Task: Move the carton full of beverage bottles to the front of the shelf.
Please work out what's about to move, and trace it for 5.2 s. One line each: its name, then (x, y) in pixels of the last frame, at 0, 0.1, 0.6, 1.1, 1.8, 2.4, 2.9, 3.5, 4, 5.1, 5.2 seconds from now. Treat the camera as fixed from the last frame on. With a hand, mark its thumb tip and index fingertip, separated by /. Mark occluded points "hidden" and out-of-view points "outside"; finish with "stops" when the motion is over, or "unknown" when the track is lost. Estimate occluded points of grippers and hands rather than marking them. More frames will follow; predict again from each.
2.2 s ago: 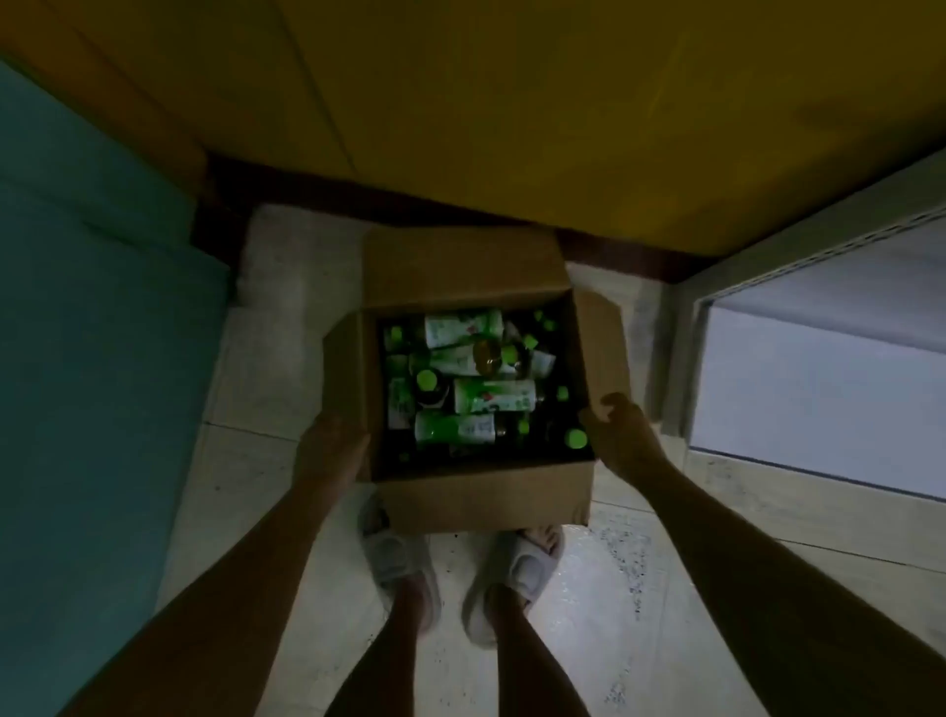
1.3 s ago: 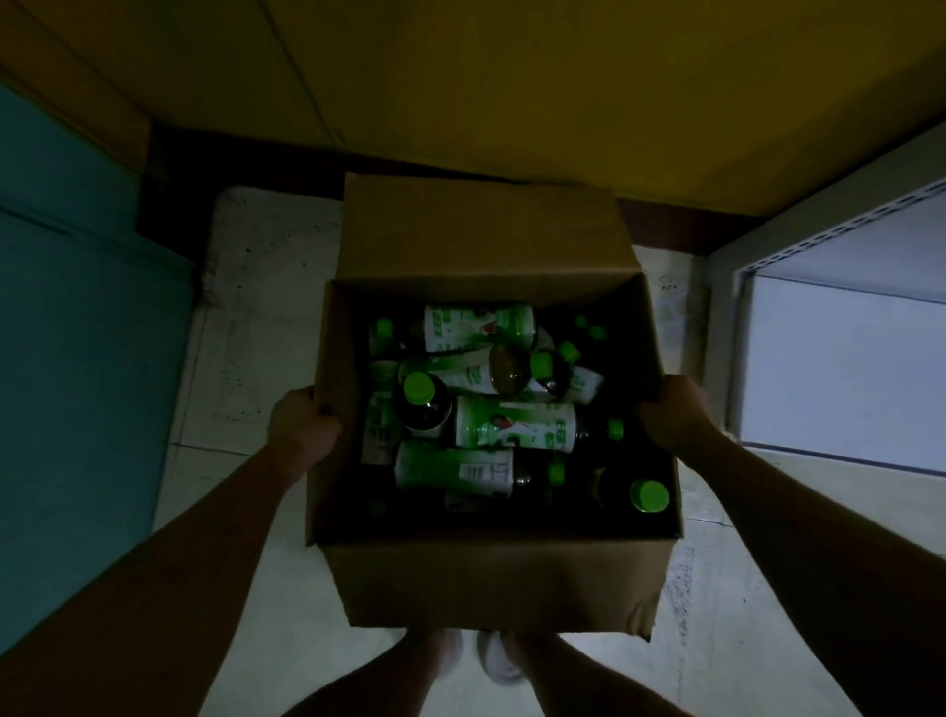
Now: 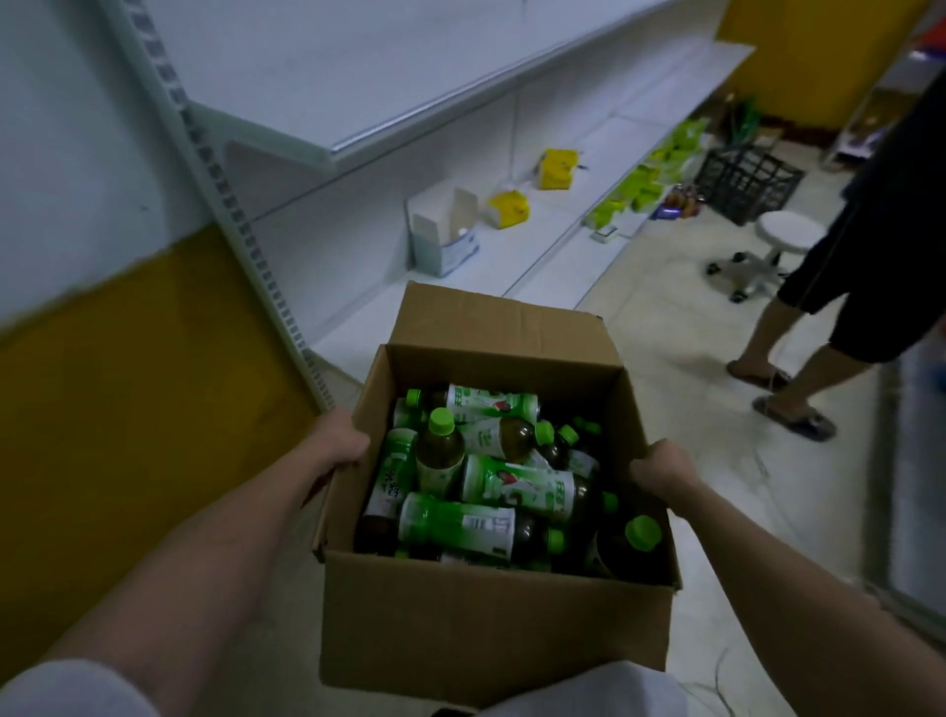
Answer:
open cardboard carton: (500, 488) (536, 469) (662, 351) (731, 227) (803, 143) (790, 142) (768, 131) (744, 120) (745, 120) (698, 213) (692, 216)
left hand: (361, 449)/(356, 454) (404, 434)/(400, 432) (555, 308)/(555, 310) (649, 183)/(648, 184) (735, 114)/(737, 111) (738, 126)/(736, 129) (724, 126)/(721, 130) (712, 125)/(709, 128) (731, 134)/(731, 137) (689, 228)/(685, 232) (685, 232)/(681, 236)
right hand: (638, 472)/(641, 477) (668, 456)/(670, 457) (776, 343)/(779, 344) (836, 228)/(839, 227) (883, 132)/(887, 134) (845, 134)/(850, 136) (810, 117)/(813, 119) (770, 97)/(771, 99) (748, 101)/(756, 92) (706, 197)/(709, 195) (702, 201)/(705, 200)

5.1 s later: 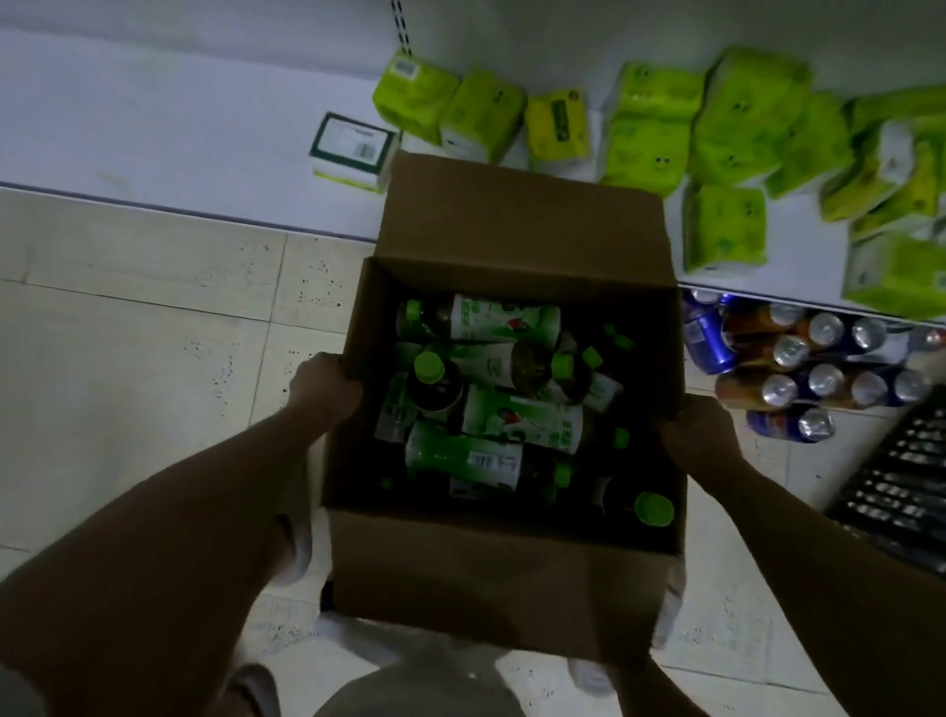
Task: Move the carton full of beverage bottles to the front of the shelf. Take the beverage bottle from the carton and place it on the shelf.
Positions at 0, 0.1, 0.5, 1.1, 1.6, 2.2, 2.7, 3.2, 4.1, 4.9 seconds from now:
open cardboard carton: (510, 407) (513, 389) (517, 365) (520, 379) stops
green tea bottle: (435, 386) (435, 386) (435, 386) (435, 386) (451, 380) (452, 368) (452, 381) (467, 355) outside hidden
green tea bottle: (630, 500) (630, 500) (630, 500) (630, 500) (617, 471) (605, 446) (596, 438) (580, 401) outside hidden
left hand: (350, 385)/(349, 380) (362, 379)/(360, 374) (393, 368)/(388, 365) (405, 404)/(411, 372) (459, 410)/(427, 367) (485, 374)/(461, 353) (486, 377)/(465, 352) (483, 352)/(454, 347) unknown
right hand: (653, 422)/(660, 432) (644, 412)/(651, 421) (619, 392)/(633, 404) (589, 422)/(582, 447) (593, 441)/(594, 424) (609, 448)/(614, 419) (583, 436)/(587, 417) (607, 377)/(605, 366) unknown

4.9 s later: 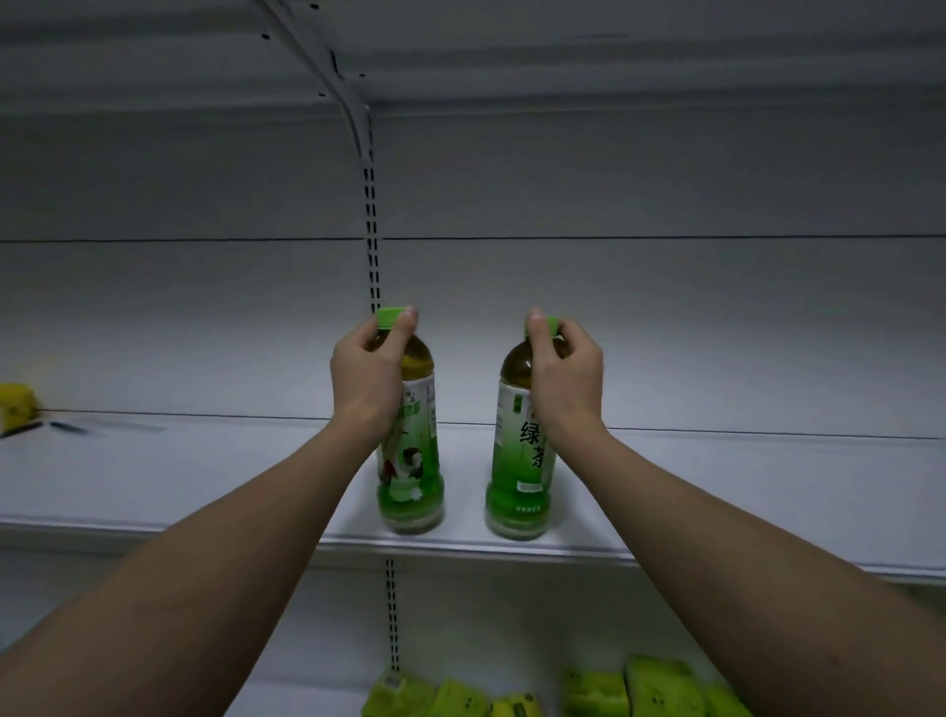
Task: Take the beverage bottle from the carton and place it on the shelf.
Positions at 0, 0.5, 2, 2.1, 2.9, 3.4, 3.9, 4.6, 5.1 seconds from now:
green tea bottle: (408, 423) (414, 417) (413, 372) (414, 370) (412, 371) (407, 393) stops
green tea bottle: (525, 429) (506, 418) (469, 373) (470, 372) (460, 373) (457, 396) stops
left hand: (408, 303)/(419, 332) (415, 325)/(412, 328) (431, 415)/(394, 388) (427, 420)/(387, 387) (430, 436)/(385, 416) (406, 487)/(393, 490) outside outside outside
right hand: (536, 307)/(528, 344) (495, 349)/(501, 350) (443, 413)/(462, 400) (446, 421)/(468, 399) (440, 435)/(467, 424) (489, 507)/(507, 529) outside outside outside

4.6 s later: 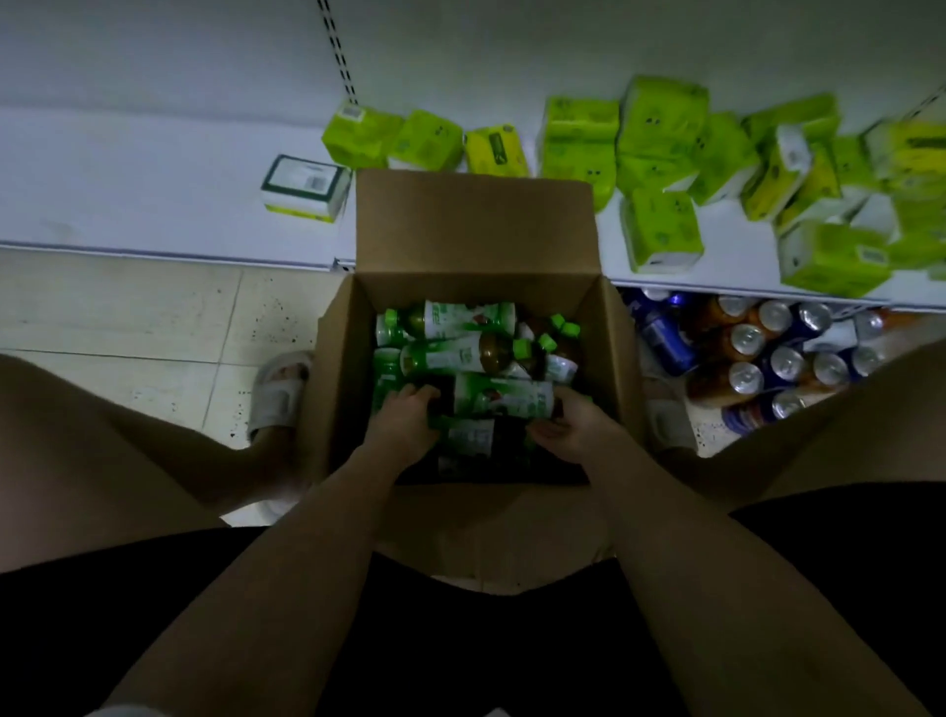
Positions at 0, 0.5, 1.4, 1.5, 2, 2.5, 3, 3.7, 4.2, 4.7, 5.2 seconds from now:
green tea bottle: (470, 436) (473, 440) (457, 368) (430, 335) (393, 185) (440, 270) (442, 275) hidden hidden hidden hidden
green tea bottle: (513, 398) (509, 398) (550, 265) (579, 218) (605, 234) (586, 232) (636, 250) hidden hidden hidden hidden
left hand: (438, 427)/(435, 390) (449, 455)/(445, 411) (434, 416)/(411, 371) (434, 379)/(408, 334) (414, 235)/(448, 203) (469, 275)/(480, 263) (468, 273)/(472, 243) unknown
right hand: (537, 386)/(530, 395) (535, 377)/(536, 403) (558, 243)/(571, 247) (593, 193)/(601, 198) (673, 133)/(577, 173) (621, 166)/(554, 178) (651, 158)/(575, 191) unknown

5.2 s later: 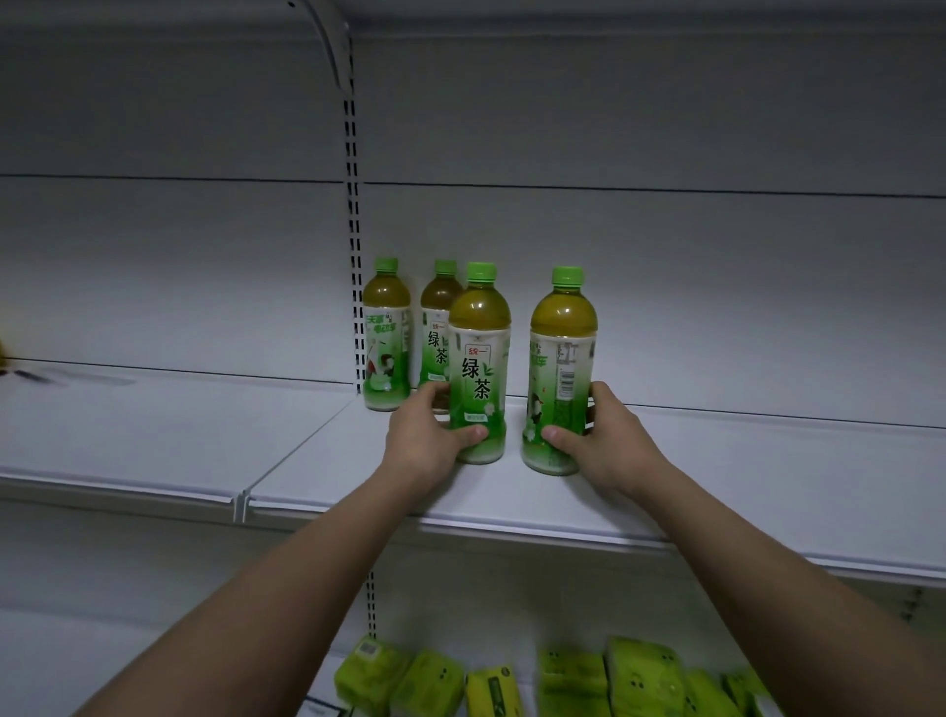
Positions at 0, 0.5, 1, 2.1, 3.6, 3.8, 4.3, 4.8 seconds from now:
green tea bottle: (477, 364) (486, 347) (488, 344) (553, 339) stops
green tea bottle: (560, 371) (540, 350) (536, 344) (538, 335) stops
left hand: (488, 432)/(457, 386) (498, 402)/(467, 371) (492, 394)/(465, 378) (479, 524)/(457, 520) outside outside outside outside
right hand: (544, 424)/(563, 390) (526, 397)/(547, 372) (522, 389)/(544, 369) (507, 527)/(519, 531) outside outside outside outside

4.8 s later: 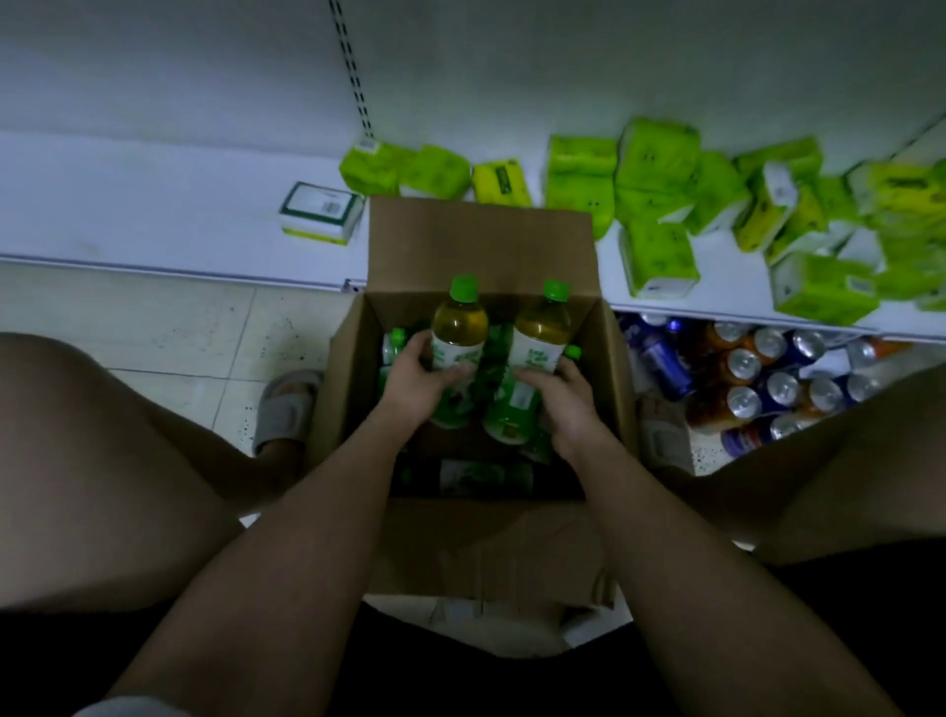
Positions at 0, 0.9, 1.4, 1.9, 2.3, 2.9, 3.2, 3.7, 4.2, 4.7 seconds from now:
green tea bottle: (457, 352) (385, 306) (409, 120) hidden hidden hidden hidden hidden hidden hidden
green tea bottle: (531, 364) (548, 289) (632, 203) hidden hidden hidden hidden outside outside outside
left hand: (474, 365)/(448, 337) (375, 216)/(444, 229) (452, 87)/(468, 91) unknown
right hand: (506, 371)/(524, 354) (590, 270)/(531, 261) (641, 133)/(597, 132) unknown

